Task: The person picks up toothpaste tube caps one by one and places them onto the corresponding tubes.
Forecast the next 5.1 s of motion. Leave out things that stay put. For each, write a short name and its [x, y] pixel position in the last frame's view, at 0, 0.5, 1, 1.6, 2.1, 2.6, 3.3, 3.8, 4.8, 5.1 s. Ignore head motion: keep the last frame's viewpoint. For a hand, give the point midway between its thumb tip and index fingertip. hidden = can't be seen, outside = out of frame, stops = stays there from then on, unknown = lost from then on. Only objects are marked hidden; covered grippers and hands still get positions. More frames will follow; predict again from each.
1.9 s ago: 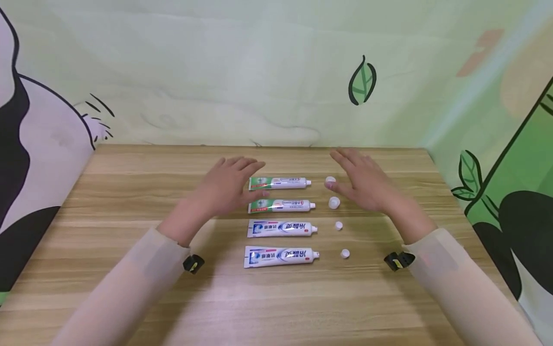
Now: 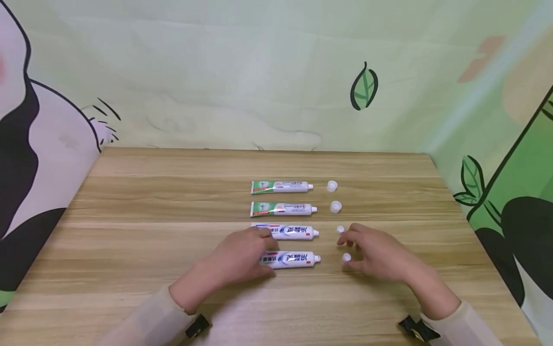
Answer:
white and blue toothpaste tube: [283, 259] [283, 259] [283, 259] [282, 260] [284, 254] [282, 236] [282, 213] [281, 207] [279, 199] [279, 198]
small white toothpaste cap: [347, 258] [347, 258] [347, 258] [345, 256] [343, 250] [336, 238] [332, 214] [331, 208] [322, 197] [321, 196]
left hand: [273, 255] [272, 255] [273, 255] [274, 255] [275, 250] [274, 235] [275, 212] [275, 205] [272, 199] [270, 197]
right hand: [333, 249] [335, 254] [336, 253] [335, 251] [332, 246] [326, 235] [323, 214] [322, 207] [314, 197] [314, 197]

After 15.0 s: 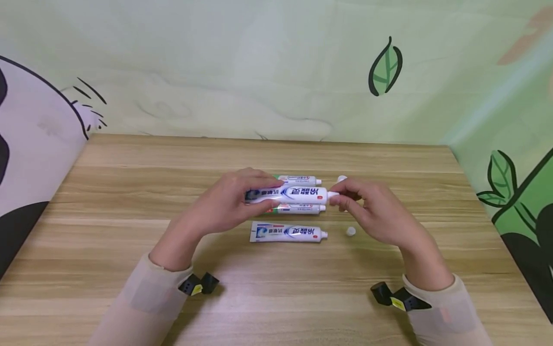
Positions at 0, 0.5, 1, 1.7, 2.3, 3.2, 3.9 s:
right hand: [323, 198] [326, 197] [322, 197] [323, 197] [323, 195] [326, 190] [334, 185]

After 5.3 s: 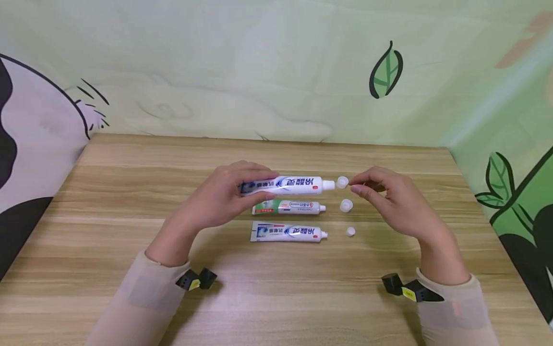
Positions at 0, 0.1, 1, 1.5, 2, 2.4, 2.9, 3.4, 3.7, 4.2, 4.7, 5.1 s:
white and blue toothpaste tube: [281, 185] [281, 186] [284, 188] [289, 193] [292, 202] [291, 226] [289, 251] [289, 267] [288, 271] stops
small white toothpaste cap: [328, 185] [328, 185] [332, 190] [337, 194] [341, 203] [338, 228] [334, 253] [332, 267] [331, 271] stops
left hand: [274, 187] [274, 187] [277, 190] [280, 194] [283, 202] [280, 225] [280, 249] [280, 264] [279, 267] [277, 267] [277, 267] [276, 249]
right hand: [343, 186] [344, 186] [339, 191] [328, 197] [329, 205] [326, 228] [324, 250] [322, 263] [322, 266] [320, 266] [320, 267] [330, 254]

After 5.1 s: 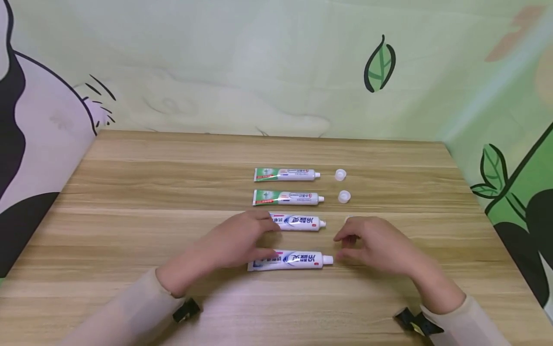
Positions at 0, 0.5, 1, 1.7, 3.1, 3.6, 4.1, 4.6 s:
white and blue toothpaste tube: [287, 222] [287, 222] [287, 222] [287, 223] [290, 212] [292, 196] [292, 192] [293, 192]
small white toothpaste cap: [347, 219] [347, 219] [347, 219] [348, 221] [345, 206] [346, 200] [343, 195] [340, 192]
left hand: [276, 238] [276, 219] [277, 219] [280, 221] [284, 209] [285, 195] stops
right hand: [328, 243] [342, 220] [338, 219] [337, 219] [334, 207] [336, 202] [333, 196] [329, 194]

